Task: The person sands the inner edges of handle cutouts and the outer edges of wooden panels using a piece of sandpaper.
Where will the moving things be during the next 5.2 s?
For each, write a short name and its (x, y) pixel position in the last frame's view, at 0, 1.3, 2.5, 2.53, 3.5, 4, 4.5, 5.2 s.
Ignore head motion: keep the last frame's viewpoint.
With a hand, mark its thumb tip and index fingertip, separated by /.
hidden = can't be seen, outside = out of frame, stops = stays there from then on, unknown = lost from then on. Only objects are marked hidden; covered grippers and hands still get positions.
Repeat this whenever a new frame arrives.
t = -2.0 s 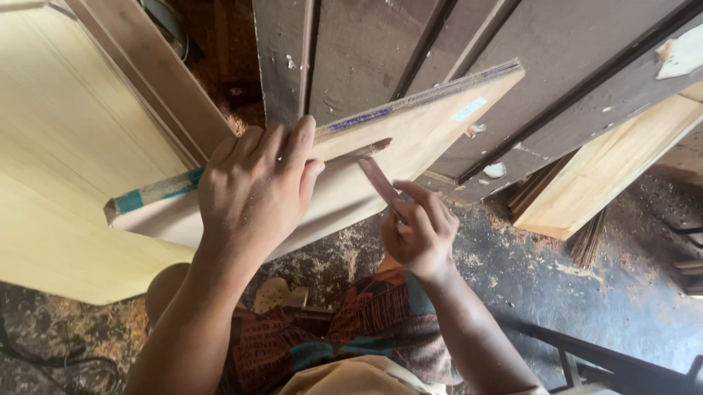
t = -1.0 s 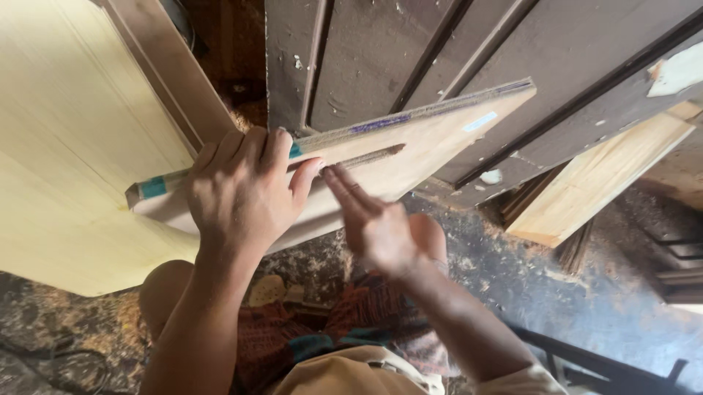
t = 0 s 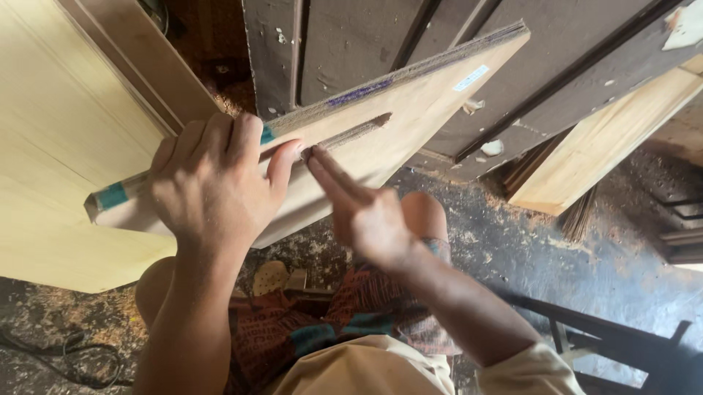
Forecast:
plywood panel with handle slot: (319, 176) (304, 155) (320, 175) (318, 172) (313, 170) (311, 168) (309, 154) (310, 164)
folded reddish-brown sandpaper: (313, 160) (295, 162) (326, 179) (325, 177) (323, 174) (319, 175) (319, 163) (318, 168)
left hand: (290, 137)/(244, 139) (282, 125)/(237, 130) (309, 136)/(264, 128) (307, 134)/(264, 126) (305, 137)/(260, 128) (304, 142)/(259, 133) (296, 124)/(250, 122) (297, 132)/(254, 133)
right hand: (363, 164)/(333, 143) (294, 157)/(281, 159) (324, 182)/(322, 150) (323, 185)/(321, 153) (321, 184)/(314, 148) (314, 186)/(317, 144) (318, 181)/(314, 136) (314, 176)/(305, 142)

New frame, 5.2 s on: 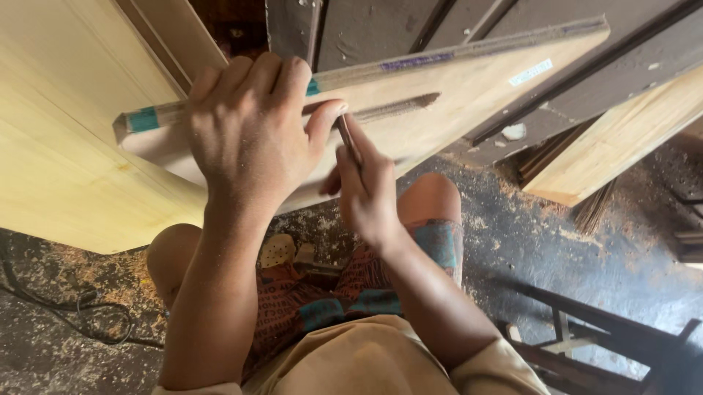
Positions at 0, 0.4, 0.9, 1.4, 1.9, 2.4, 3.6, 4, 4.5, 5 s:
folded reddish-brown sandpaper: (348, 140) (345, 134) (346, 139) (347, 136) (348, 132) (371, 151) (358, 132) (361, 134) (364, 124) (353, 123)
left hand: (332, 98)/(288, 96) (331, 89)/(283, 85) (338, 91)/(287, 83) (342, 92)/(292, 77) (338, 93)/(289, 89) (345, 100)/(296, 86) (335, 87)/(279, 84) (344, 89)/(289, 82) (327, 85)/(277, 79) (323, 88)/(278, 86)
right hand: (344, 147)/(337, 112) (344, 141)/(346, 105) (364, 148)/(350, 115) (366, 148)/(351, 119) (347, 131)/(338, 136) (376, 158)/(358, 129) (376, 122)/(355, 106) (378, 152)/(359, 118) (386, 139)/(363, 115) (359, 129)/(345, 125)

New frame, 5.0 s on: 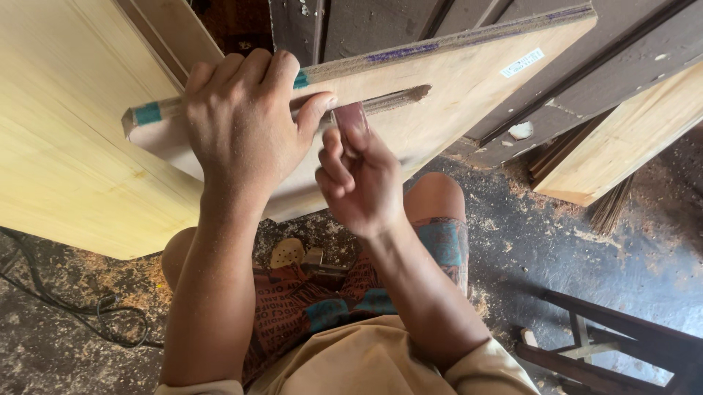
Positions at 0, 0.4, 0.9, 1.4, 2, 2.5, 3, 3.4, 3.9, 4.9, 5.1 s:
folded reddish-brown sandpaper: (351, 124) (354, 128) (354, 125) (352, 127) (353, 127) (354, 134) (354, 120) (354, 134) (404, 121) (426, 114) (409, 116)
right hand: (358, 129)/(344, 126) (364, 145)/(350, 148) (359, 135)/(347, 129) (361, 144)/(346, 129) (355, 141)/(345, 135) (355, 145)/(345, 136) (354, 130)/(349, 134) (350, 147)/(338, 150) (397, 139)/(390, 120) (411, 131)/(417, 134) (412, 132)/(417, 126)

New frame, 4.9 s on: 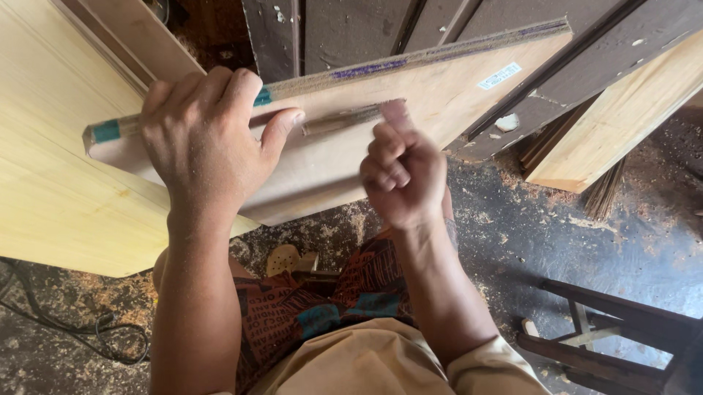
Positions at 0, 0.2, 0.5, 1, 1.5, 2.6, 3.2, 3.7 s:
folded reddish-brown sandpaper: (397, 117) (380, 121) (389, 118) (382, 122) (393, 121) (376, 121) (369, 124) (366, 128)
left hand: (291, 109)/(244, 113) (288, 108)/(243, 110) (287, 107)/(244, 111) (288, 108)/(244, 111) (295, 114)/(255, 112) (335, 98)/(289, 94) (333, 101)/(290, 98) (339, 105)/(295, 91)
right hand: (384, 135)/(389, 139) (386, 136)/(389, 131) (375, 134)/(375, 145) (359, 146)/(363, 144) (380, 137)/(376, 139) (377, 136)/(367, 131) (368, 130)/(361, 126) (359, 133)/(358, 141)

